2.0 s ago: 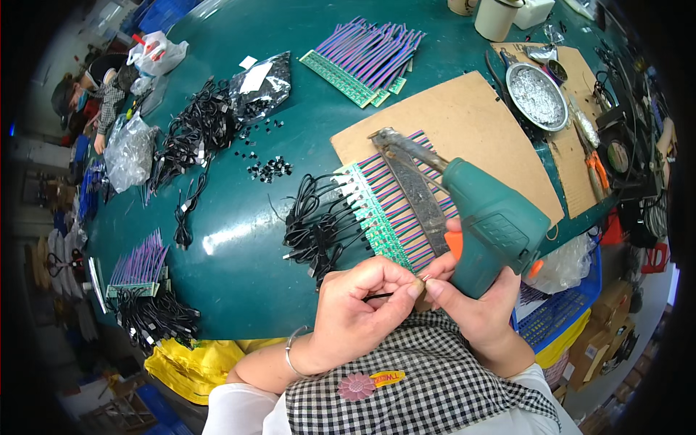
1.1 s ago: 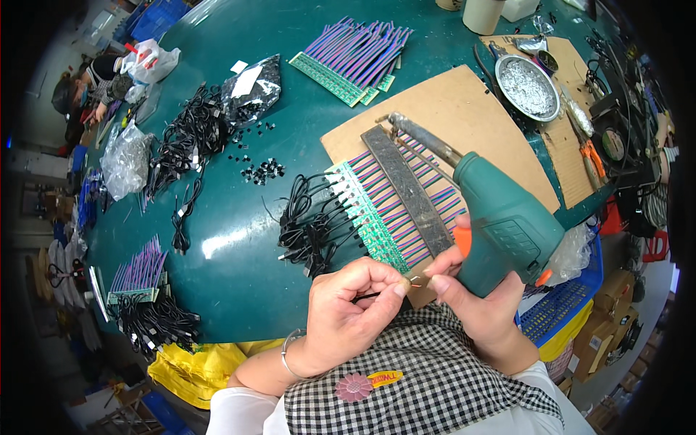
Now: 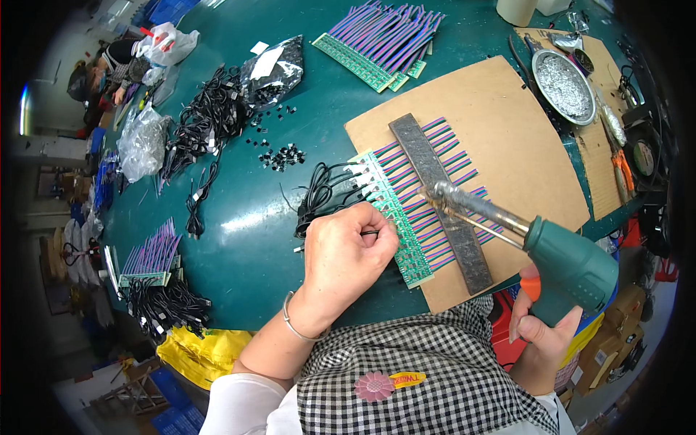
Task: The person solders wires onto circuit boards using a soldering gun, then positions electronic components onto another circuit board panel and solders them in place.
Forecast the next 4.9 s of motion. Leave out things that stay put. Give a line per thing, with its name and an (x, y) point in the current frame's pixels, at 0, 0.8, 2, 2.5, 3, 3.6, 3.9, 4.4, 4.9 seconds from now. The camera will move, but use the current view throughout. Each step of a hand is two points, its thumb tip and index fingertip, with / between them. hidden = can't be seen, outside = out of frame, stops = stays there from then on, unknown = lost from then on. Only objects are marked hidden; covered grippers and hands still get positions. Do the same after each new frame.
green soldering gun: (563, 261) (543, 264) (542, 272) (536, 271) (551, 264) (648, 185) (633, 160) (621, 182) (583, 199)
black USB cable: (353, 235) (354, 235) (357, 242) (357, 241) (357, 239) (334, 248) (336, 270) stops
black USB cable: (195, 217) (195, 217) (195, 217) (195, 217) (195, 217) (195, 217) (195, 217) (217, 218) (242, 261)
left hand: (385, 227)/(377, 232) (383, 229)/(377, 234) (389, 234)/(383, 236) (387, 234)/(380, 236) (387, 233)/(380, 237) (346, 258)/(348, 252) (291, 237)/(283, 219) (227, 214)/(215, 203) (265, 242)/(275, 242)
right hand: (519, 322)/(543, 257) (509, 324)/(522, 275) (513, 330)/(525, 278) (507, 330)/(516, 284) (522, 322)/(534, 270) (622, 200)/(615, 167) (604, 186)/(606, 162) (592, 220)/(597, 186) (521, 266)/(542, 203)

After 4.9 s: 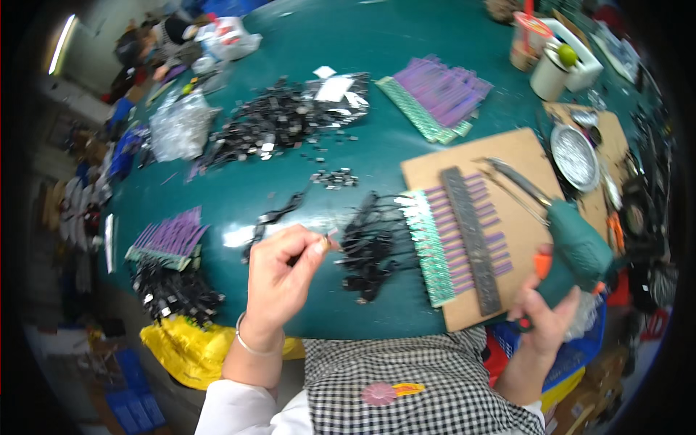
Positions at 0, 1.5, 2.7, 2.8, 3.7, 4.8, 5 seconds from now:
green soldering gun: (576, 244) (558, 298) (552, 305) (550, 306) (536, 312) (622, 230) (616, 238)
black USB cable: (296, 259) (399, 267) (398, 264) (398, 265) (398, 270) (367, 281) (380, 293)
left hand: (322, 246)/(329, 248) (422, 261)/(413, 265) (421, 262)/(413, 266) (423, 262)/(414, 265) (424, 266)/(414, 270) (386, 279)/(385, 261) (305, 235)/(304, 227)
right hand: (527, 291)/(545, 247) (522, 341)/(539, 297) (520, 350)/(535, 306) (525, 346)/(535, 312) (505, 356)/(518, 319) (591, 247)/(598, 231) (585, 262)/(594, 239)

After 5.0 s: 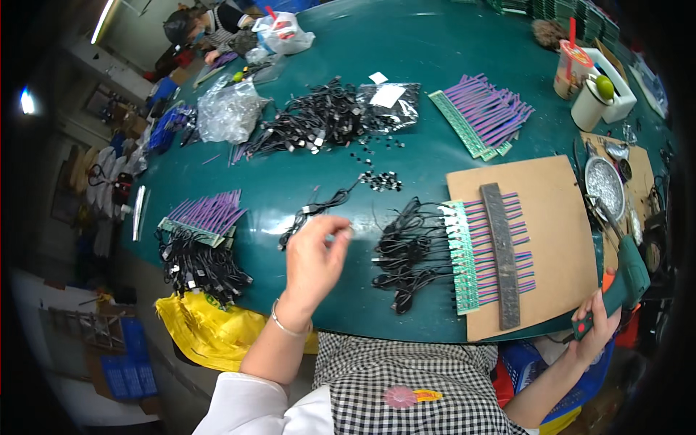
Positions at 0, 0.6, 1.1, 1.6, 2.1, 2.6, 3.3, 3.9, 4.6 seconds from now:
green soldering gun: (632, 270) (613, 283) (512, 276) (546, 289) (526, 279) (558, 307) (546, 338) (545, 337) (556, 342)
black USB cable: (291, 232) (279, 202) (418, 313) (412, 315) (427, 319) (427, 275) stops
left hand: (343, 231)/(344, 224) (284, 180)/(285, 185) (447, 315)/(447, 321) (443, 319)/(441, 317) (456, 325)/(456, 324) (451, 275)/(442, 277) stops
right hand: (601, 290)/(612, 269) (574, 318)/(591, 282) (464, 327)/(485, 285) (504, 314)/(513, 303) (479, 324)/(488, 316) (501, 351)/(529, 309) (513, 375)/(528, 344) (513, 374)/(528, 349) (525, 379)/(541, 341)

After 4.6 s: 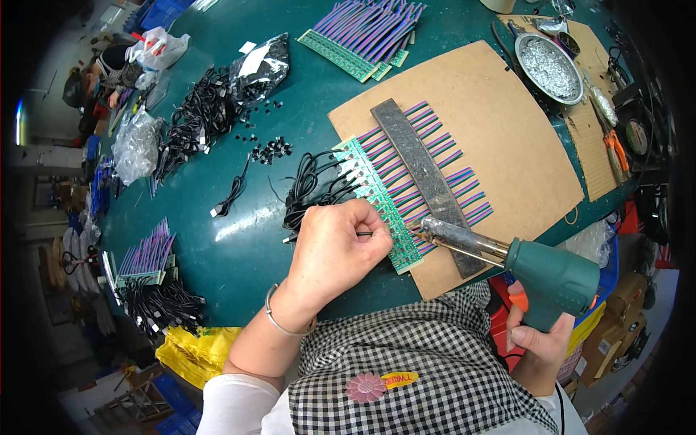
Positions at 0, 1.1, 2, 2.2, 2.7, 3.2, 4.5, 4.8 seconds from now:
green soldering gun: (547, 274) (559, 264) (571, 252) (598, 218) (617, 140) (616, 185) (528, 224) (500, 217)
black USB cable: (361, 233) (363, 233) (365, 233) (364, 233) (337, 247) (336, 259) hidden hidden
black USB cable: (234, 190) (234, 190) (234, 190) (234, 190) (234, 190) (232, 186) (365, 287) (373, 291)
left hand: (378, 229)/(371, 233) (387, 234)/(373, 234) (388, 233)/(376, 233) (385, 232)/(373, 232) (353, 256)/(348, 235) (238, 172)/(230, 170) (399, 289)/(395, 286) (414, 290)/(409, 286)
right hand: (516, 330)/(527, 274) (528, 321)/(536, 274) (542, 310)/(547, 257) (565, 275)/(563, 222) (586, 162)/(588, 139) (576, 219)/(585, 181) (468, 275)/(486, 244) (443, 290)/(453, 267)

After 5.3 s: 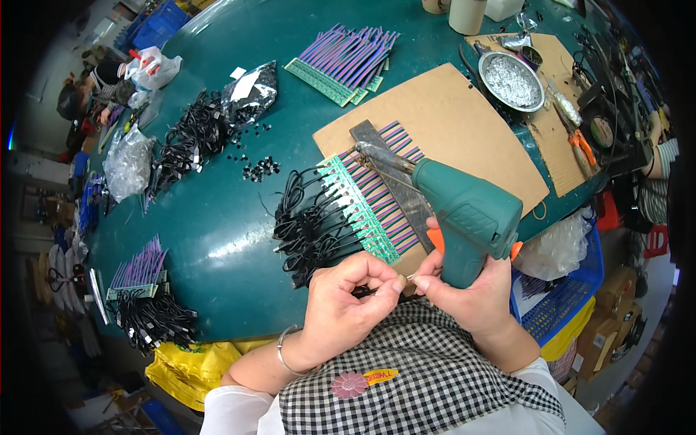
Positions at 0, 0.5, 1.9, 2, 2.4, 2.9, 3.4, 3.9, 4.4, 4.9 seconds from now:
green soldering gun: (463, 207) (515, 234) (524, 268) (528, 266) (528, 274) (515, 271) (523, 264) (528, 263) (573, 220) (595, 154)
black USB cable: (364, 290) (348, 256) (351, 252) (351, 252) (344, 255) (351, 250) (351, 250) (351, 252) (350, 249) (340, 255)
left hand: (400, 286)/(394, 284) (367, 248)/(361, 252) (365, 245)/(359, 250) (365, 245)/(359, 250) (371, 247)/(362, 252) (367, 244)/(361, 248) (367, 243)/(362, 249) (366, 244)/(361, 249) (369, 239)/(363, 245) (363, 247)/(354, 248)
right hand: (422, 278)/(430, 261) (469, 301)/(487, 241) (494, 325)/(502, 271) (500, 323)/(508, 269) (498, 330)/(502, 281) (488, 322)/(491, 282) (496, 316)/(501, 272) (496, 316)/(502, 269) (542, 273)/(540, 227) (563, 178)/(566, 158)

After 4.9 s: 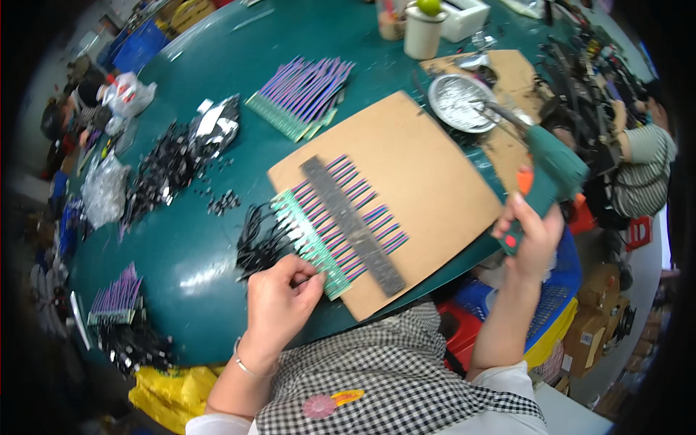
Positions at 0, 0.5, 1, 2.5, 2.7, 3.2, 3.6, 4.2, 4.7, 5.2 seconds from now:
green soldering gun: (552, 165) (494, 300) (478, 300) (492, 189) (494, 188) (502, 188) (526, 198) stops
black USB cable: (297, 283) (307, 284) (308, 285) (287, 287) (278, 308) stops
black USB cable: hidden hidden hidden hidden hidden hidden hidden (141, 203) (157, 235) (176, 223)
left hand: (318, 274)/(309, 275) (326, 276)/(315, 279) (328, 276)/(319, 279) (302, 291)/(297, 282) (285, 304)/(279, 300) (265, 329)/(256, 330) (210, 295)/(204, 292) (159, 201)/(140, 190) (155, 249)/(157, 242) (176, 221)/(171, 223)
right hand: (518, 194)/(522, 173) (458, 355)/(466, 304) (446, 348)/(455, 312) (456, 222)/(461, 191) (455, 219)/(461, 190) (458, 221)/(465, 206) (487, 213)/(495, 182) (491, 221)/(497, 192) (489, 223)/(493, 192) (485, 225)/(492, 191)

